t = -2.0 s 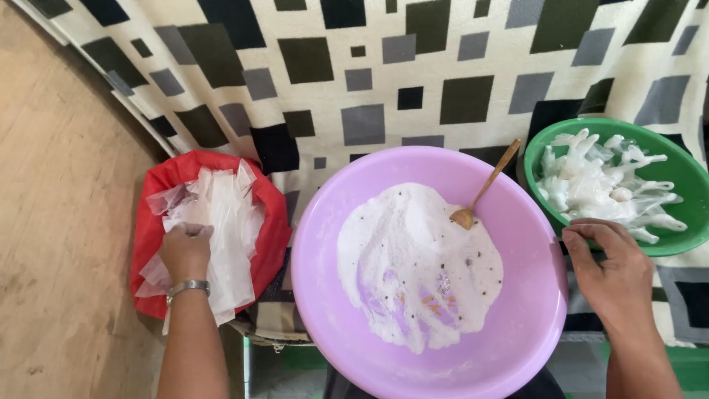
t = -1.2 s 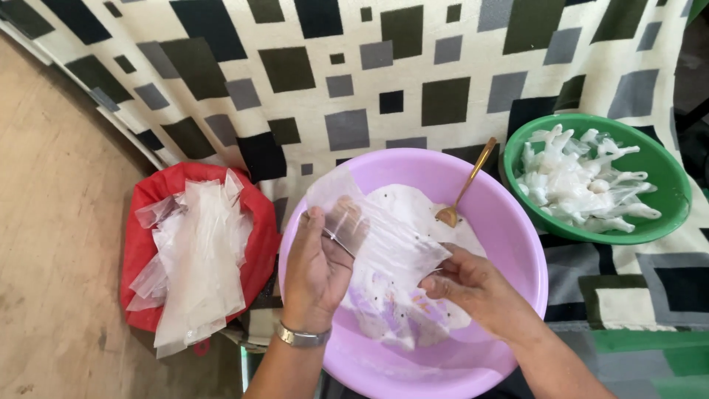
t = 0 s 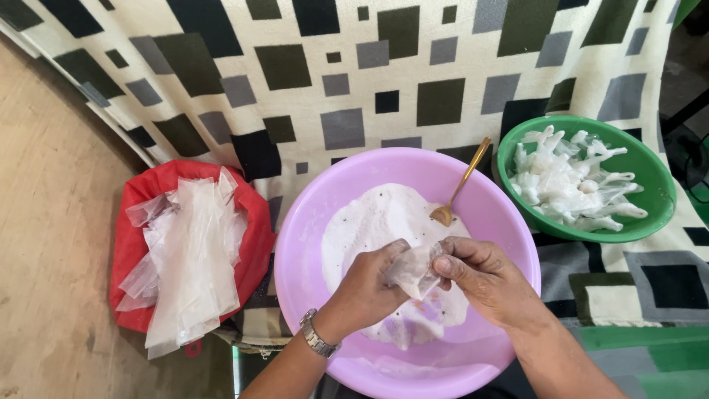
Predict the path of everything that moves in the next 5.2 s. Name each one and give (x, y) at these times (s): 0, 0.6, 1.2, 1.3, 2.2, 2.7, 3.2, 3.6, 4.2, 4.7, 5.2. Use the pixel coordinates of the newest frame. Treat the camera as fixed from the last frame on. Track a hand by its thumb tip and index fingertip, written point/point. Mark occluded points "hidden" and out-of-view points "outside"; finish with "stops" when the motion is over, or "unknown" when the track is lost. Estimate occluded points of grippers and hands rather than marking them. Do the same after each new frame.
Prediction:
gold spoon: (461, 183) (461, 183) (461, 183) (461, 183) (461, 183) (461, 183) (461, 183) (453, 174) (476, 166) (445, 194) (452, 194)
small clear plastic bag: (411, 272) (399, 265) (393, 268) (392, 269) (389, 271) (398, 276) (383, 263) (381, 261) (379, 258) stops
left hand: (428, 287)/(410, 278) (413, 282)/(409, 270) (399, 283)/(414, 272) (402, 282)/(398, 282) (422, 291)/(422, 280) (422, 298)/(408, 291) (413, 273)/(412, 267) (410, 267)/(398, 268) (410, 265)/(395, 264) (411, 262)/(402, 259) (408, 264)/(396, 263)
right hand: (438, 262)/(436, 277) (416, 276)/(401, 256) (410, 287)/(408, 282) (409, 287)/(410, 283) (408, 286)/(401, 286) (417, 293)/(414, 295) (466, 143)/(485, 128) (475, 137)/(467, 145) (521, 124)/(509, 124) (476, 162)/(456, 150) (472, 167)/(463, 169)

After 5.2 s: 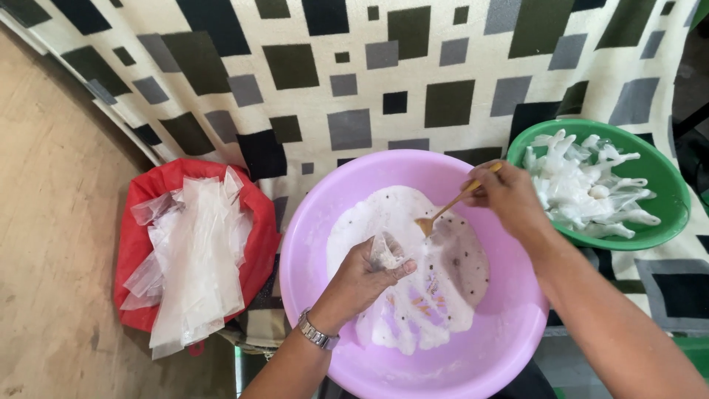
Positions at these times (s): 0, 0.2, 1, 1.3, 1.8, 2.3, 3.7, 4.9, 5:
gold spoon: (459, 198) (471, 185) (463, 180) (452, 196) (477, 169) (472, 185) stops
small clear plastic bag: (384, 259) (385, 259) (386, 258) (384, 257) (385, 255) (383, 254) (390, 251) (394, 271) (403, 252)
left hand: (414, 270)/(402, 269) (414, 267)/(398, 267) (416, 263)/(405, 259) (414, 267)/(401, 263) (414, 261)/(399, 256) (414, 261)/(400, 256) (423, 281)/(419, 284) (403, 276)/(408, 266) (404, 260)/(406, 255)
right hand: (480, 171)/(471, 173) (515, 152)/(508, 155) (487, 142)/(481, 144) (474, 169)/(465, 167) (518, 112)/(513, 124) (472, 151)/(476, 156) (422, 228)/(402, 234) (393, 276)/(395, 277) (399, 248)/(398, 248)

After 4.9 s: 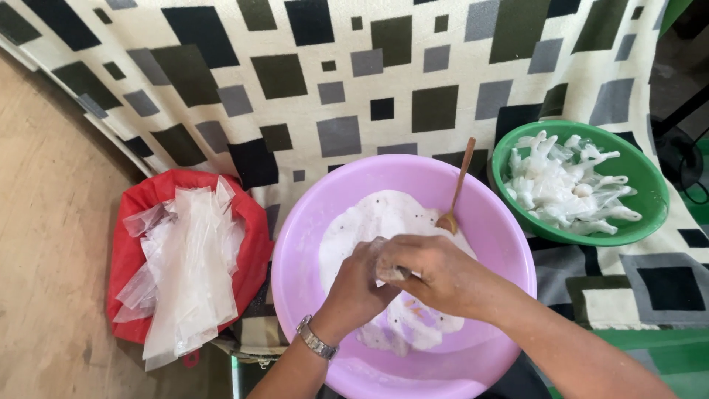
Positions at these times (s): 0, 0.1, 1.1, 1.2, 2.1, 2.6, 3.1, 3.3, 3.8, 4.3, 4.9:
small clear plastic bag: (385, 273) (394, 254) (382, 239) (385, 239) (538, 173) hidden hidden hidden hidden hidden hidden
small clear plastic bag: hidden hidden hidden hidden hidden hidden (178, 254) (242, 232) (362, 239) (365, 248) (400, 227)
small clear plastic bag: hidden hidden hidden hidden hidden hidden hidden hidden (382, 269) (363, 300) (331, 252)
left hand: (396, 277)/(400, 268) (395, 262)/(397, 256) (383, 245)/(381, 243) (387, 249)/(387, 252) (375, 246)/(378, 238) (200, 263)/(167, 256) (172, 237)/(176, 235) (231, 225)/(218, 226) (363, 250)/(360, 234) (359, 269)/(355, 256) (368, 248)/(385, 268)
right hand: (385, 278)/(386, 278) (389, 250)/(388, 249) (395, 237)/(397, 236) (396, 236)/(396, 235) (578, 158)/(577, 159) (550, 209)/(553, 198) (536, 217)/(534, 213) (489, 248)/(480, 243) (399, 295)/(397, 262) (412, 262)/(409, 258) (444, 222)/(440, 222)

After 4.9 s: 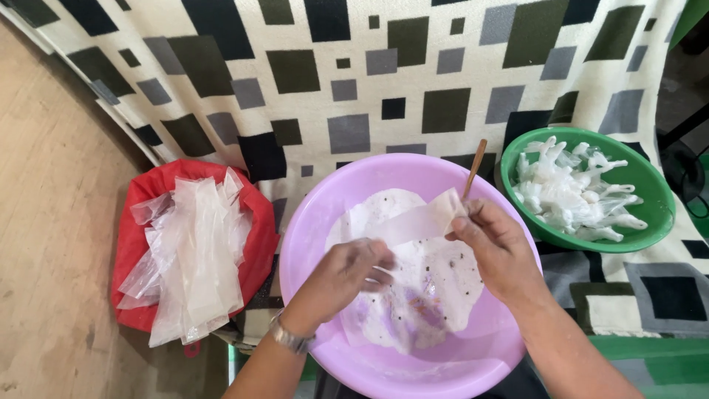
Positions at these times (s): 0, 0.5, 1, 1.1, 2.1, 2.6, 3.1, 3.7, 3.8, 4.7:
gold spoon: (469, 186) (469, 186) (469, 186) (469, 186) (469, 186) (469, 186) (457, 187) (449, 183) (457, 181) (466, 185)
small clear plastic bag: (412, 224) (392, 270) (417, 237) (422, 238) (413, 267) (412, 262) (403, 253) stops
left hand: (380, 244)/(395, 264) (397, 223)/(402, 234) (413, 248)/(400, 255) (416, 251)/(404, 255) (434, 285)/(425, 278) (440, 278)/(390, 268) (427, 269)/(382, 260) (424, 265)/(388, 258) (421, 265)/(391, 231) (430, 265)/(421, 247)
right hand: (456, 221)/(452, 221) (397, 351)/(394, 349) (454, 258)/(450, 242) (457, 253)/(452, 231) (431, 288)/(413, 277) (457, 241)/(452, 241) (459, 155)/(456, 166) (477, 154)/(471, 159) (492, 151)/(490, 155) (497, 136)/(486, 148)

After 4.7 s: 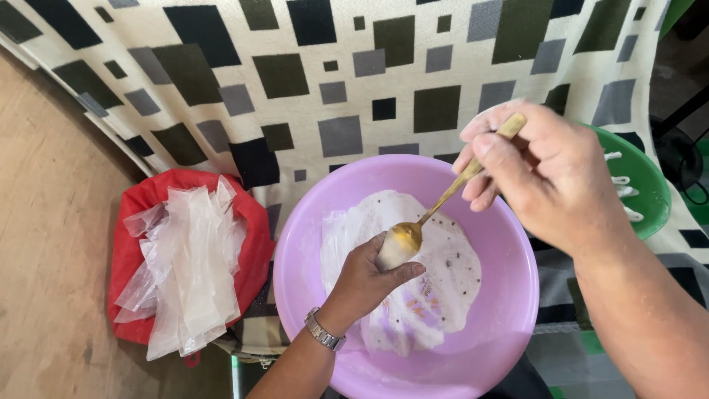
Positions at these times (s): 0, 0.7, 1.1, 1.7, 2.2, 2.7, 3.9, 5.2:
gold spoon: (453, 187) (448, 189) (466, 182) (471, 178) (459, 191) (462, 189) (461, 182) (464, 159)
left hand: (423, 267)/(415, 249) (414, 263)/(403, 262) (424, 263)/(408, 261) (418, 264)/(412, 256) (419, 264)/(401, 259) (414, 263)/(400, 261) (419, 262)/(396, 261) (414, 262)/(395, 258)
right hand: (481, 137)/(471, 149) (471, 163)/(462, 164) (505, 148)/(502, 151) (507, 128)/(495, 134) (472, 161)/(471, 161) (501, 152)/(497, 151) (467, 152)/(468, 153) (495, 128)/(487, 125)

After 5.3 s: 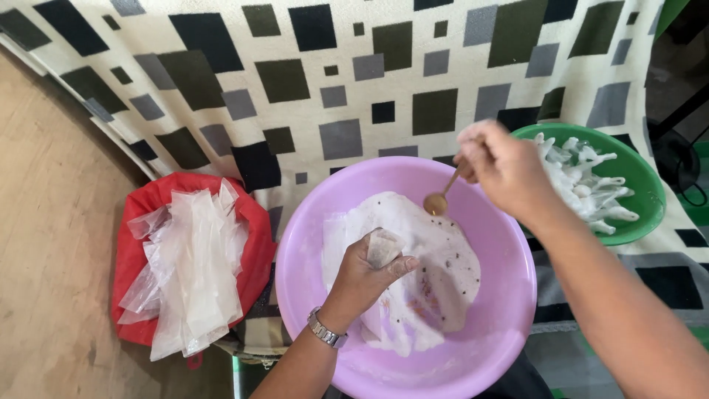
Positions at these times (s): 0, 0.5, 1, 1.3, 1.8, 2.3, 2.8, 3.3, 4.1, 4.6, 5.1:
small clear plastic bag: (382, 250) (381, 251) (384, 243) (412, 202) (421, 211) (403, 262) (391, 241) (390, 237) (441, 228) hidden hidden
left hand: (420, 261)/(399, 262) (425, 262)/(404, 256) (414, 257)/(409, 253) (402, 245)/(405, 272) (401, 247)/(398, 258) (404, 270)/(411, 259) (381, 236)/(386, 237) (395, 238)/(392, 241) (405, 246)/(406, 235) (327, 282)/(344, 283) (332, 292)/(334, 304)
right hand: (460, 146)/(458, 145) (397, 251)/(394, 245) (406, 233)/(394, 232) (446, 169)/(451, 141) (428, 198)/(437, 189) (391, 266)/(389, 264) (409, 238)/(409, 227) (401, 239)/(402, 233) (478, 197)/(471, 198) (513, 208)/(515, 196) (440, 276)/(436, 267)

